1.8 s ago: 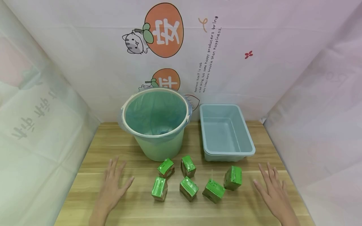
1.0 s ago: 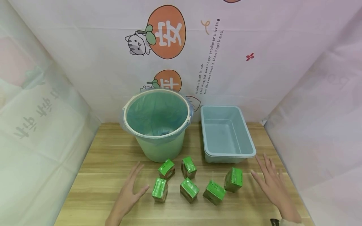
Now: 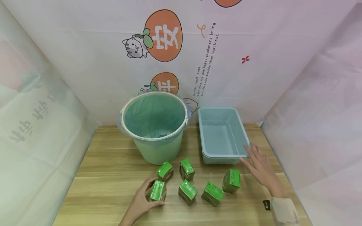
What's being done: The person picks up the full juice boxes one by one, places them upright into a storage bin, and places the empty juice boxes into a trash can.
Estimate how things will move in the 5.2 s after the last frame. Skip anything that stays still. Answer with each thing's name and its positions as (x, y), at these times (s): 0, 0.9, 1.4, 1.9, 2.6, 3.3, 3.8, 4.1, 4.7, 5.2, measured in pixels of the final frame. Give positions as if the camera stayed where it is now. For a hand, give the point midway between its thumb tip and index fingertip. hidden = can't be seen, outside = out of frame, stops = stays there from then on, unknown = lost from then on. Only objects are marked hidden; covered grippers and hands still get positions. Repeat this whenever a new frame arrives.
green juice box: (158, 192) (158, 192) (158, 193) (155, 194) (159, 186) (172, 169) (194, 158) (201, 153) (216, 142) (225, 137)
left hand: (165, 190) (164, 192) (163, 191) (161, 193) (165, 184) (179, 167) (200, 157) (207, 151) (223, 138) (232, 133)

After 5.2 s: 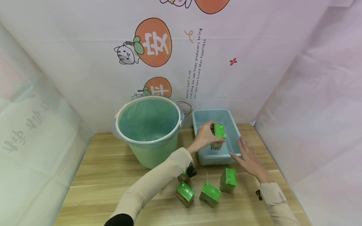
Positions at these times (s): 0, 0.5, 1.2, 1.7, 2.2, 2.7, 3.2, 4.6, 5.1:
green juice box: (218, 136) (224, 140) (226, 145) (228, 148) (226, 147) stops
left hand: (225, 132) (230, 137) (231, 146) (232, 147) (230, 148) (229, 146) (230, 144) (205, 153) (190, 162)

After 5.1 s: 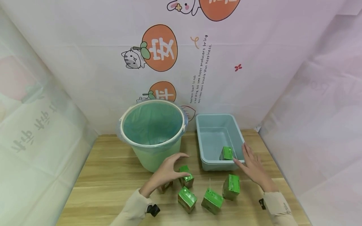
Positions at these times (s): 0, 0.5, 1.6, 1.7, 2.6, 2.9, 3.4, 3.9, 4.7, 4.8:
green juice box: (166, 185) (166, 185) (165, 180) (165, 179) (165, 179) (164, 180) (165, 180) (164, 176) (170, 168) (171, 167)
left hand: (193, 166) (183, 176) (172, 178) (171, 177) (169, 176) (169, 175) (169, 176) (168, 172) (174, 164) (175, 162)

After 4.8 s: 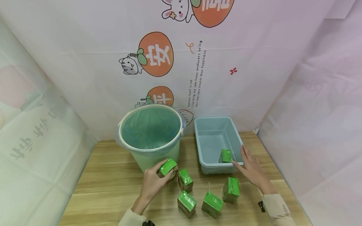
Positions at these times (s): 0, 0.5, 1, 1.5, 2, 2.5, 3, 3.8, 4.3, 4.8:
green juice box: (169, 169) (175, 164) (181, 158) (194, 151) (206, 146) (218, 142) (219, 143) (218, 147) (217, 151) (217, 154)
left hand: (174, 165) (179, 160) (187, 154) (200, 145) (212, 139) (226, 135) (226, 136) (224, 140) (223, 151) (223, 152)

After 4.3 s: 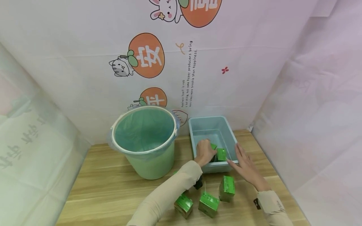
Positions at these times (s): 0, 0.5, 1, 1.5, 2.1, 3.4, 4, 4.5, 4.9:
left hand: (218, 150) (218, 152) (217, 152) (218, 154) (217, 149) (214, 145) (201, 152) (194, 162) (190, 167)

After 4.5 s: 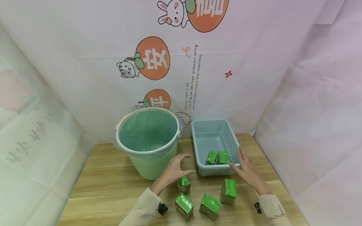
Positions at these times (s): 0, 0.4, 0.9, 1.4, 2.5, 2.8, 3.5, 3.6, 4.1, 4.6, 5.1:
green juice box: (183, 184) (183, 184) (183, 184) (183, 182) (183, 181) (183, 182) (184, 176) (184, 174) (188, 167) (193, 160) (198, 153)
left hand: (196, 163) (192, 168) (190, 173) (190, 177) (189, 179) (189, 179) (191, 172) (191, 170) (194, 164) (200, 155) (205, 147)

